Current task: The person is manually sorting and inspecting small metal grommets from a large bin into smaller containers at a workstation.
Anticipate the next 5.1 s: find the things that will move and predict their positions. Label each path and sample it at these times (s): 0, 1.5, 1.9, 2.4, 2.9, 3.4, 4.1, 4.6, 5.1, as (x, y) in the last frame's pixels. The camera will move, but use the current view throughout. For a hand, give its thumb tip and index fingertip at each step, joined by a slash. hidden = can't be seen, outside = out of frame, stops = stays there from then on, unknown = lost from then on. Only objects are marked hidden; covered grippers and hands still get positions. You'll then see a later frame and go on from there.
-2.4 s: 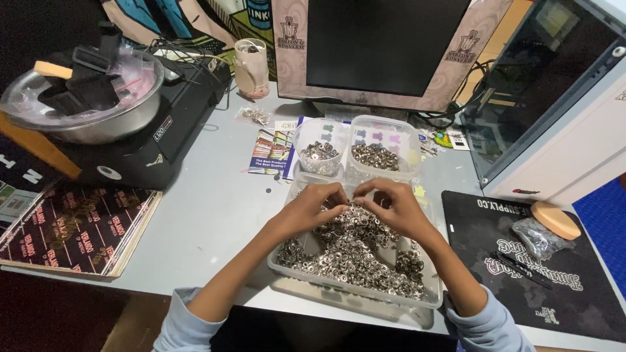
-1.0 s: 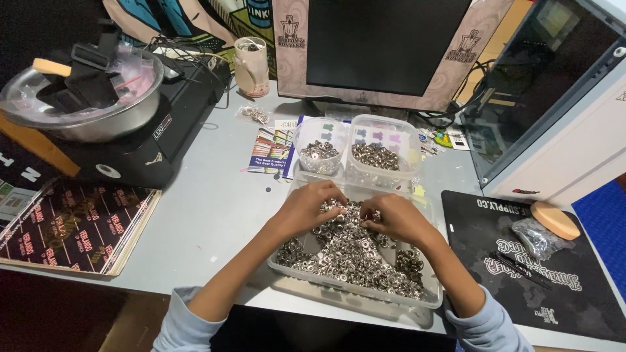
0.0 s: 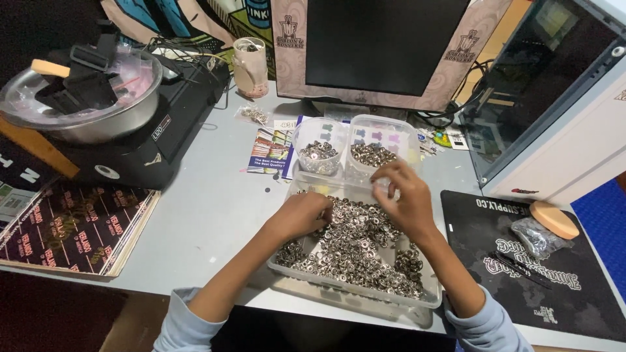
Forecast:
small silver metal grommet: hidden (351, 209) (389, 169) hidden hidden hidden hidden hidden hidden
small silver metal grommet: hidden hidden hidden hidden hidden hidden (354, 211) (351, 210) (337, 185)
left hand: (321, 224)/(327, 219) (344, 214)/(346, 209) (344, 240)/(349, 229) (334, 248)/(334, 240) (329, 219)/(332, 214) (334, 214)/(337, 208) (317, 176)/(325, 154) (349, 218)/(357, 200) (335, 188)/(342, 181)
right hand: (376, 185)/(372, 179) (354, 216)/(349, 210) (390, 176)/(386, 167) (354, 219)/(348, 217) (366, 219)/(364, 215) (362, 207)/(358, 204) (355, 213)/(351, 208) (356, 213)/(354, 208) (364, 202)/(358, 197)

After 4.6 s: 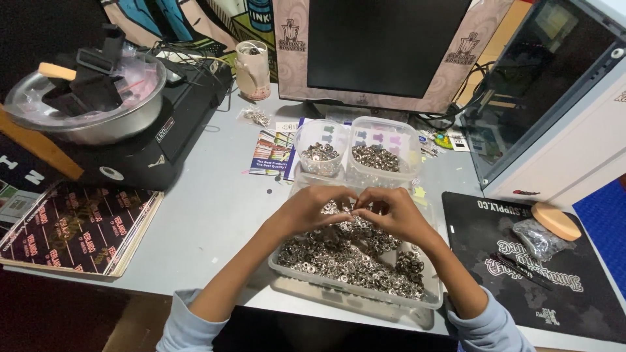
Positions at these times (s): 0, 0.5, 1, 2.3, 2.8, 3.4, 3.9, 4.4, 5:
small silver metal grommet: (352, 211) (338, 186) hidden hidden hidden hidden hidden hidden hidden
small silver metal grommet: hidden hidden hidden hidden hidden hidden (334, 213) (345, 210) (342, 199)
left hand: (350, 219)/(358, 201) (337, 189)/(343, 183) (325, 188)/(332, 157) (328, 177)/(329, 173) (312, 159)/(307, 150) (319, 169)/(314, 149) (318, 165)/(319, 150) (333, 179)/(339, 175) (343, 202)/(347, 189)
right hand: (357, 214)/(355, 209) (365, 203)/(359, 199) (382, 220)/(374, 218) (375, 221)/(366, 208) (392, 258)/(377, 246) (346, 282)/(343, 256) (339, 217)/(338, 216) (346, 213)/(347, 209) (348, 203)/(345, 195)

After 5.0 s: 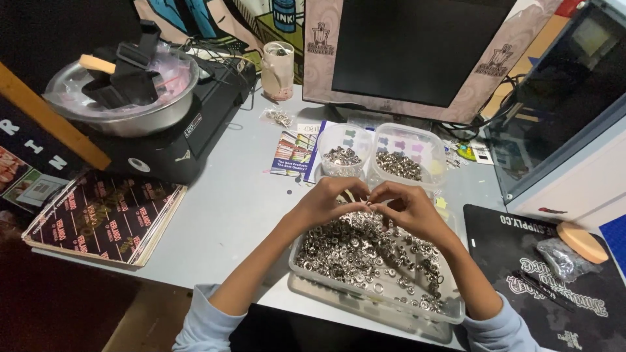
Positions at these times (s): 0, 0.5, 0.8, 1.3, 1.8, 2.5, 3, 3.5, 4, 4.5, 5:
small silver metal grommet: (367, 204) (349, 169) hidden hidden hidden hidden hidden hidden hidden hidden hidden
small silver metal grommet: hidden hidden hidden hidden hidden hidden hidden hidden hidden (366, 207) (340, 165)
left hand: (367, 208)/(371, 195) (342, 175)/(352, 171) (340, 177)/(352, 152) (357, 191)/(365, 191) (358, 194)/(370, 188) (357, 244)/(362, 233) (349, 235)/(354, 233) (351, 220)/(358, 216) (354, 211)/(362, 206) (359, 212)/(365, 203) (336, 169)/(338, 165)
right hand: (373, 209)/(370, 201) (371, 249)/(370, 239) (373, 255)/(368, 243) (372, 259)/(365, 247) (373, 216)/(367, 208) (404, 178)/(435, 139) (379, 241)/(371, 227) (381, 218)/(374, 210) (383, 209)/(373, 205) (374, 212)/(368, 206) (384, 242)/(375, 235)

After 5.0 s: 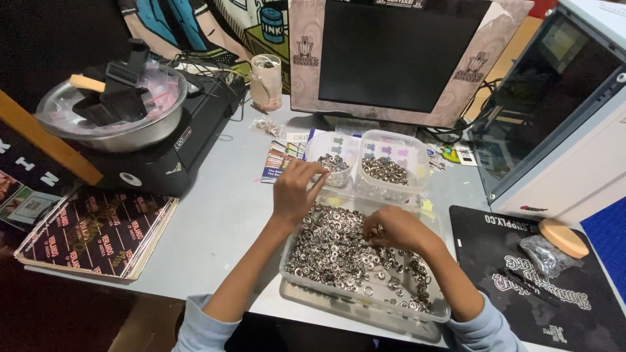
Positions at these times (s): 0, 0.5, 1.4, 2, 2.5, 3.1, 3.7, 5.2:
small silver metal grommet: hidden hidden hidden hidden hidden (354, 208) (344, 189) hidden
left hand: (324, 177)/(325, 172) (321, 172)/(322, 162) (350, 204)/(353, 200) (345, 223)/(346, 216) (343, 224)/(346, 217) (352, 213)/(357, 203) (343, 196)/(343, 188) unknown
right hand: (372, 246)/(363, 240) (370, 241)/(365, 234) (377, 198)/(371, 191) (369, 211)/(363, 208) (369, 237)/(365, 236) (360, 214)/(359, 210) (370, 240)/(371, 235) (354, 206)/(347, 199)

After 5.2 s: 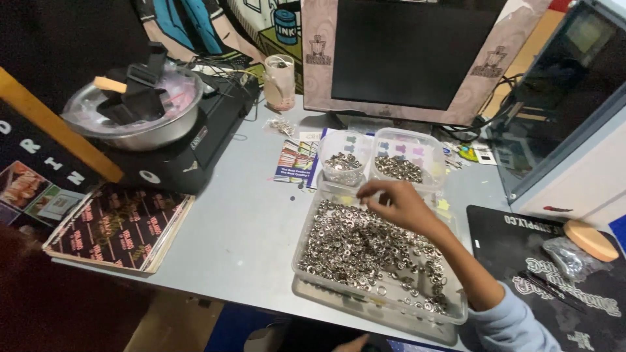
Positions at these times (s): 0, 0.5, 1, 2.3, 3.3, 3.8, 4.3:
right hand: (364, 205)/(358, 198) (355, 205)/(347, 196) (368, 242)/(364, 239) (370, 188)/(369, 186) (387, 174)/(389, 168) (368, 253)/(364, 242) (363, 224)/(359, 219)

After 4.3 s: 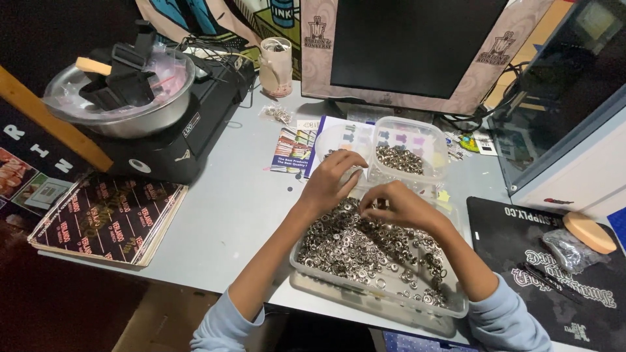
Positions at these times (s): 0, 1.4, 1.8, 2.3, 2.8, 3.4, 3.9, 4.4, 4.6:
small silver metal grommet: hidden hidden hidden hidden hidden (362, 193) (363, 190) (373, 181) (374, 175)
left hand: (359, 173)/(366, 167) (356, 179)/(364, 179) (358, 185)/(363, 186) (359, 184)/(363, 187) (359, 187)/(364, 190) (360, 183)/(369, 181) (365, 176)/(370, 173) (373, 187)/(372, 180) (369, 183)/(373, 175)
right hand: (364, 216)/(360, 211) (374, 228)/(363, 216) (364, 231)/(360, 223) (357, 284)/(317, 263) (366, 232)/(360, 230) (366, 197)/(358, 193) (362, 198)/(361, 193) (372, 182)/(375, 167) (376, 176)/(377, 163)

